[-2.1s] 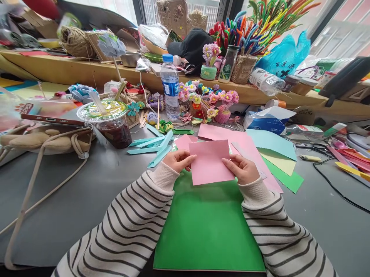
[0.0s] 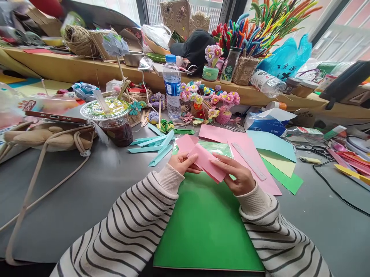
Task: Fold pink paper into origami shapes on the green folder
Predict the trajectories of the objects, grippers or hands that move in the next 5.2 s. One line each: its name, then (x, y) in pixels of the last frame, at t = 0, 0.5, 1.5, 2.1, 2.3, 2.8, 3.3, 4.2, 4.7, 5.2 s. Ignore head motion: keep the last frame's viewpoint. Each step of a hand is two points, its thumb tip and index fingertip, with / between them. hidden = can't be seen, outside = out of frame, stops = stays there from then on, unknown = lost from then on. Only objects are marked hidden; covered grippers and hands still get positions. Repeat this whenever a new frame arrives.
pink paper sheet: (209, 162) (213, 190) (215, 188) (214, 183) (214, 182) (215, 182) (215, 183) (218, 190) (218, 187) (215, 193)
left hand: (202, 156)/(201, 157) (213, 176)/(207, 178) (211, 173)/(205, 174) (211, 169)/(205, 171) (210, 169)/(205, 171) (209, 169)/(204, 171) (209, 168)/(203, 172) (212, 175)/(206, 178) (211, 171)/(204, 174) (209, 171)/(204, 173)
right hand: (225, 173)/(211, 160) (215, 167)/(212, 169) (216, 167)/(214, 168) (209, 175)/(207, 171) (209, 175)/(207, 172) (212, 172)/(209, 172) (212, 171)/(218, 176) (219, 163)/(219, 172) (215, 166)/(215, 173) (210, 176)/(211, 181)

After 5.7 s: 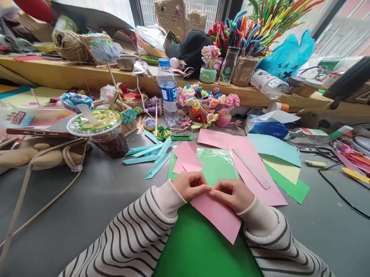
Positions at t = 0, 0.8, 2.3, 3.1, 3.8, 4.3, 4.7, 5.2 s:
pink paper sheet: (217, 213) (211, 191) (202, 198) (205, 203) (201, 207) (191, 239) (191, 273) (202, 226)
metal ruler: (251, 168) (251, 168) (251, 168) (247, 167) (247, 164) (249, 159) (243, 161) (239, 164)
left hand: (212, 189)/(206, 191) (200, 170)/(196, 173) (210, 183)/(207, 187) (199, 193)/(200, 192) (189, 197)/(193, 185) (199, 180)/(207, 178) (223, 276)/(234, 225) (232, 231)/(241, 195)
right hand: (209, 193)/(211, 198) (233, 187)/(233, 191) (222, 184)/(221, 189) (239, 166)/(241, 163) (250, 168)/(245, 160) (251, 160)/(249, 156) (244, 162)/(243, 158) (241, 163)/(239, 160)

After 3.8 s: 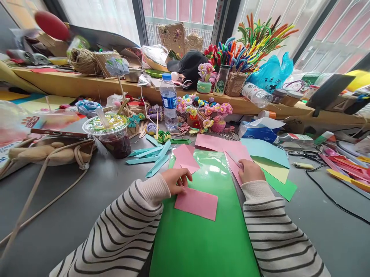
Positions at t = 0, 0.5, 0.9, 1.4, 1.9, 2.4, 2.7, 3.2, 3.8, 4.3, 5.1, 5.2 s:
pink paper sheet: (197, 203) (187, 232) (186, 263) (198, 221) (197, 203) (209, 196) (205, 198) (196, 188) stops
metal ruler: (239, 165) (240, 159) (235, 161) (232, 163) (232, 165) (231, 163) (226, 164) (223, 171) (222, 175) (222, 175) (226, 178) (226, 178)
left hand: (185, 194)/(189, 183) (195, 178)/(203, 177) (217, 267)/(227, 219) (225, 226)/(233, 192) (195, 218)/(201, 189) (201, 210)/(224, 204) (218, 214)/(222, 194) (210, 199)/(203, 171) (210, 198)/(201, 170) (208, 193)/(202, 170) stops
right hand: (243, 169)/(238, 162) (242, 160)/(241, 157) (236, 162)/(235, 159) (233, 163)/(232, 161) (234, 163)/(234, 158) (233, 166)/(229, 159) (232, 169)/(227, 162) (226, 173)/(217, 168) (216, 174)/(213, 175) (214, 174)/(210, 173) (215, 177)/(209, 174) (215, 177)/(209, 175)

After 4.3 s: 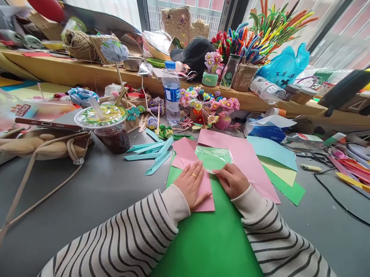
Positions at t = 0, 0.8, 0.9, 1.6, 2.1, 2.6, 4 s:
metal ruler: (228, 175) (231, 179) (232, 180) (233, 182) (235, 185) (237, 192) (244, 210)
left hand: (212, 194)/(205, 169) (211, 193)/(206, 169) (211, 193)/(206, 170) (211, 195)/(208, 171) (211, 192)/(207, 171) (206, 188)/(207, 171) (213, 201)/(208, 171)
right hand: (219, 174)/(214, 173) (220, 177)/(213, 174) (219, 178)/(213, 175) (214, 178)/(212, 176) (216, 183)/(213, 180) (219, 193)/(214, 189) (230, 224)/(220, 213)

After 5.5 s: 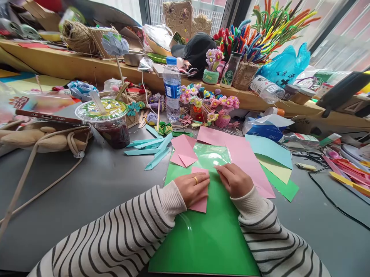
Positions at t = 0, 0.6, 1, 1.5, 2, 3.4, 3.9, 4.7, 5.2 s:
metal ruler: (232, 173) (232, 181) (232, 180) (231, 175) (232, 180) (235, 207) (218, 201) stops
left hand: (210, 195)/(212, 182) (208, 192)/(208, 180) (207, 193)/(208, 179) (208, 196)/(206, 170) (206, 191)/(205, 170) (203, 187)/(205, 172) (203, 188)/(205, 174) stops
right hand: (220, 170)/(216, 168) (214, 177)/(211, 173) (214, 175)/(211, 172) (218, 172)/(214, 167) (214, 180)/(211, 177) (222, 176)/(224, 177) (210, 173)/(209, 168) stops

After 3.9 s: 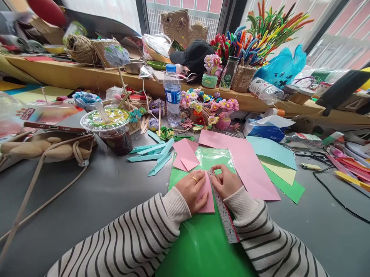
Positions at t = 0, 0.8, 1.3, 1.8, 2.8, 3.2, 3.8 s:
metal ruler: (223, 205) (222, 204) (221, 203) (249, 173) (231, 178) (234, 186) (237, 196)
right hand: (213, 176)/(212, 171) (214, 175)/(213, 170) (213, 175)/(212, 171) (247, 158)/(250, 153) (214, 171)/(213, 174) (215, 182)/(213, 185) (220, 201)/(213, 200)

